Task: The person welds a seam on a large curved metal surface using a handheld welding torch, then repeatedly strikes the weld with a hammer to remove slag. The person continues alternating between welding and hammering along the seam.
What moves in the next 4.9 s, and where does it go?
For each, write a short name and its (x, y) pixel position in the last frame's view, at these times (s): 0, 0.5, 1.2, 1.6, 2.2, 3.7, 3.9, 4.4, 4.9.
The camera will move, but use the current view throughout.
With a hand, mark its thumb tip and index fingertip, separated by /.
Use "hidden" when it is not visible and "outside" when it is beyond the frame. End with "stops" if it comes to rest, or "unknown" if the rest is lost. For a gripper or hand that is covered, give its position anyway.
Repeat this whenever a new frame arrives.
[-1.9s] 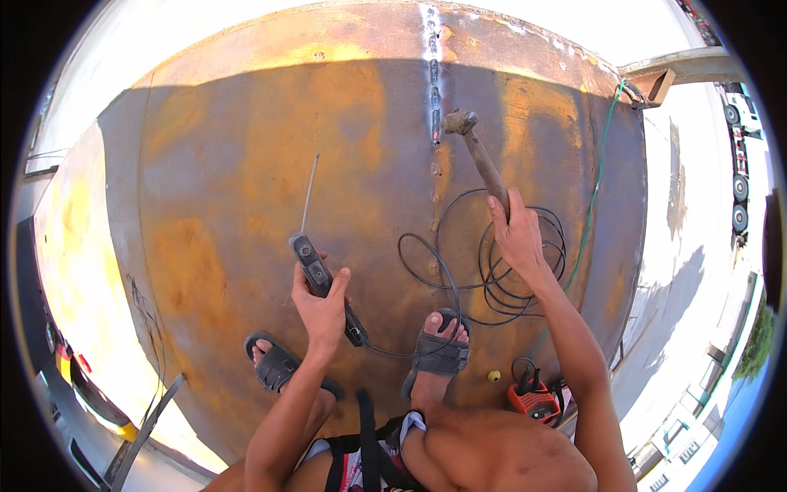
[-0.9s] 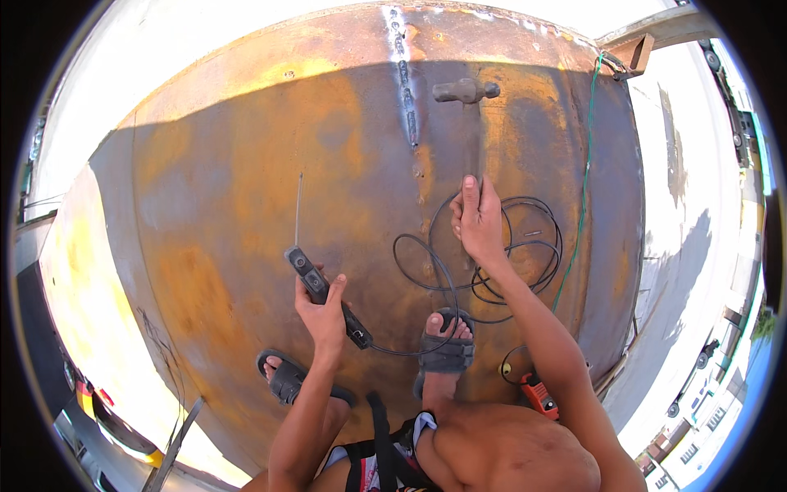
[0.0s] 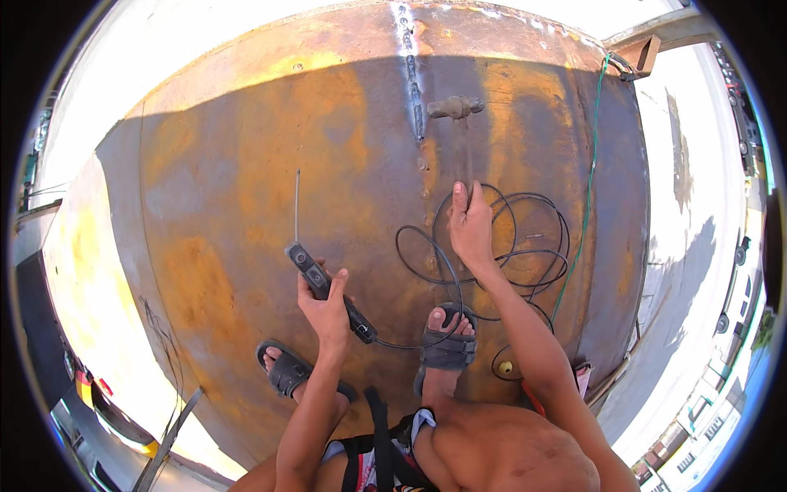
hammer with wooden handle: (464, 155) (440, 153) (460, 146) (542, 133) (461, 129) (468, 133) (461, 147) (446, 163) (453, 160)
black welding electrode holder with rod: (325, 287) (326, 288) (333, 284) (349, 287) stops
left hand: (342, 268)/(322, 259) (342, 268)/(322, 260) (353, 266)/(332, 257) (368, 268)/(349, 261) (368, 266)/(347, 257) (364, 269)/(346, 264) (368, 268)/(349, 260) stops
right hand: (455, 184)/(458, 199) (441, 184)/(455, 193) (462, 164)/(475, 182) (546, 150)/(559, 152) (470, 145)/(480, 172) (473, 152)/(478, 184) (469, 159)/(474, 188) (460, 175)/(470, 201) (461, 172)/(475, 199)

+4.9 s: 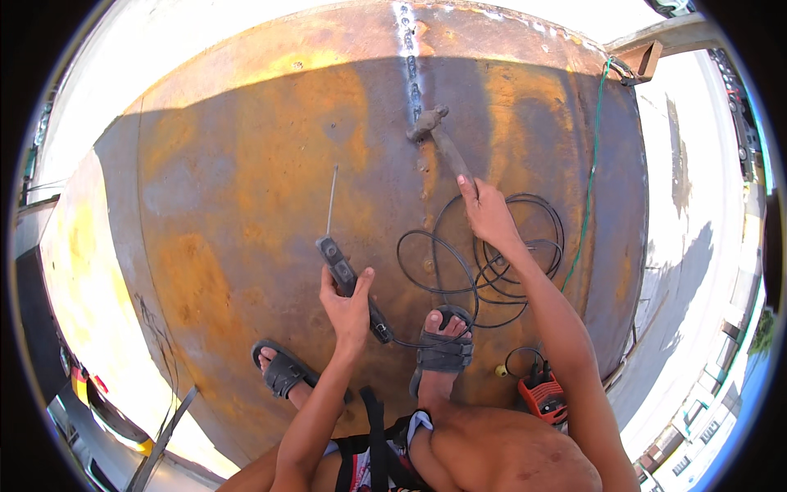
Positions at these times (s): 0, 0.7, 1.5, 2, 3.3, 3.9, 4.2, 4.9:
hammer with wooden handle: (455, 161) (462, 162) (547, 132) (537, 148) stops
black welding electrode holder with rod: (349, 284) (353, 288) (399, 268) (421, 239) (443, 224) stops
left hand: (369, 267)/(348, 258) (373, 271)/(352, 262) (411, 263)/(388, 242) (422, 235)/(404, 216) (427, 264)/(428, 225) (427, 269)/(429, 225) stops
right hand: (463, 174)/(476, 201) (475, 172)/(475, 203) (549, 154)/(563, 158) (428, 262)/(433, 236) (443, 243)/(458, 215) stops

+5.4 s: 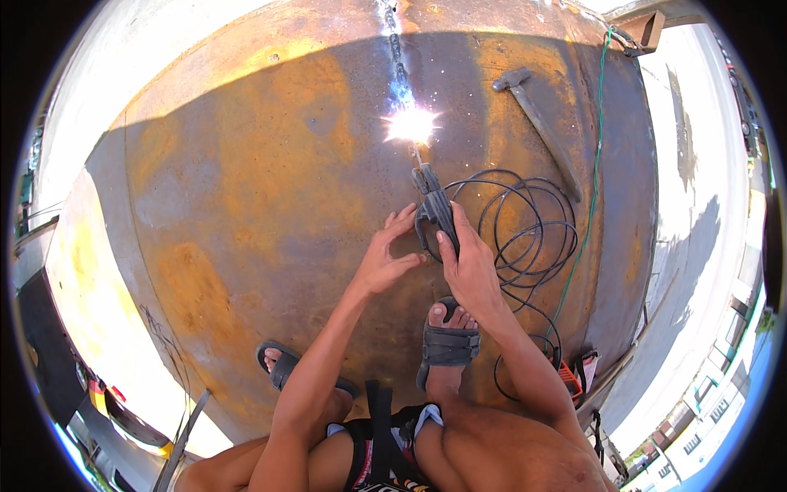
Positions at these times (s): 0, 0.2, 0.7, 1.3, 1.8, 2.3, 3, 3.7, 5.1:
black welding electrode holder with rod: (439, 213) (444, 218) (440, 217) (438, 215) (439, 214) (459, 211) (419, 210) (350, 199) (354, 202)
left hand: (421, 262)/(424, 214) (426, 265)/(427, 214) (428, 264)/(424, 217) (429, 263)/(423, 215) (429, 263)/(424, 215) (428, 247)/(423, 206) (418, 204)/(406, 180) (329, 171)/(347, 159) (334, 160)/(352, 153)
right hand: (441, 236)/(457, 202) (443, 242)/(460, 206) (443, 239)/(455, 208) (442, 236)/(453, 206) (442, 236)/(453, 205) (471, 217)/(449, 202) (599, 342)/(599, 338) (556, 404)/(548, 396) (565, 394)/(559, 387)

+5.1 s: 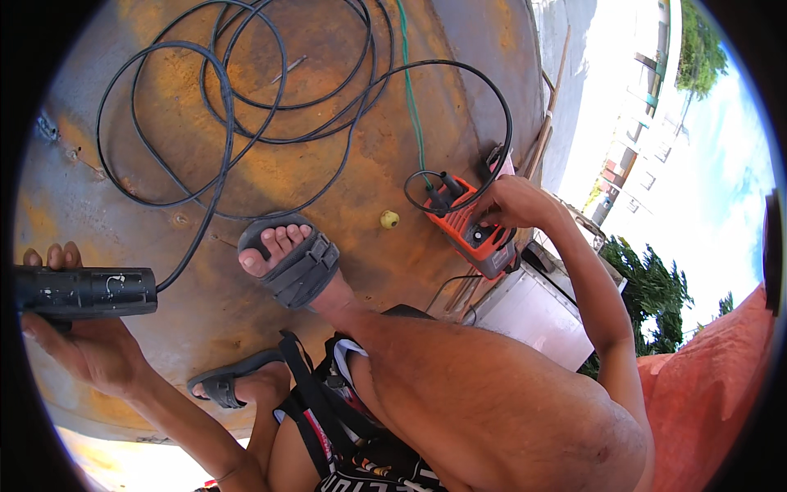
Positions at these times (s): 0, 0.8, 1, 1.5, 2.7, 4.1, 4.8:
black welding electrode holder with rod: (71, 293) (73, 297) (71, 296) (157, 237) (131, 169) (146, 176) (131, 166)
right hand: (490, 223)/(476, 217) (485, 230)/(473, 221) (499, 131)/(496, 116) (237, 293)/(186, 160) (150, 195)/(129, 140) (168, 205)/(147, 154) (151, 193)/(137, 139)

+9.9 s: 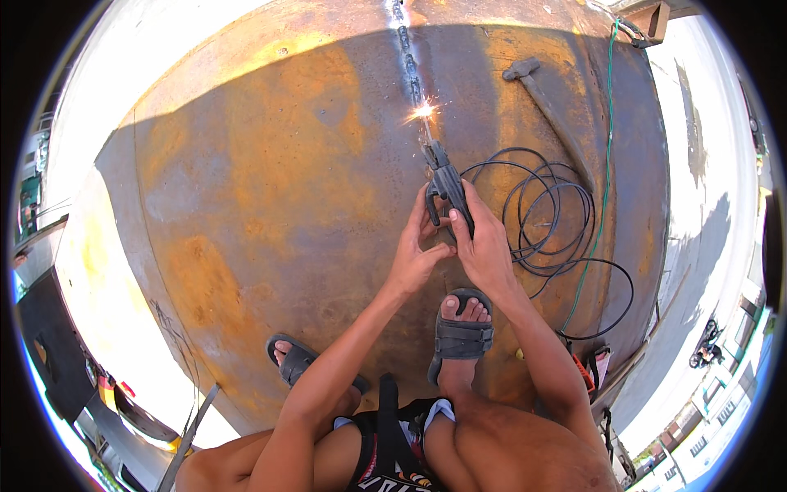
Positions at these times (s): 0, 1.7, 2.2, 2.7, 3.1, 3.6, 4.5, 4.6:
black welding electrode holder with rod: (449, 188) (444, 195) (446, 193) (445, 193) (444, 194) (444, 193) (454, 204) (450, 200)
left hand: (450, 248)/(425, 185) (446, 250)/(419, 192) (446, 248)/(421, 190) (446, 248)/(421, 189) (447, 249)/(421, 190) (446, 249)/(421, 190) (454, 263)/(428, 200) (452, 258)/(426, 201)
right hand: (454, 213)/(465, 181) (449, 220)/(460, 188) (451, 219)/(461, 187) (451, 219)/(461, 186) (451, 219)/(461, 187) (450, 220)/(461, 187) (458, 229)/(468, 199) (455, 226)/(465, 193)

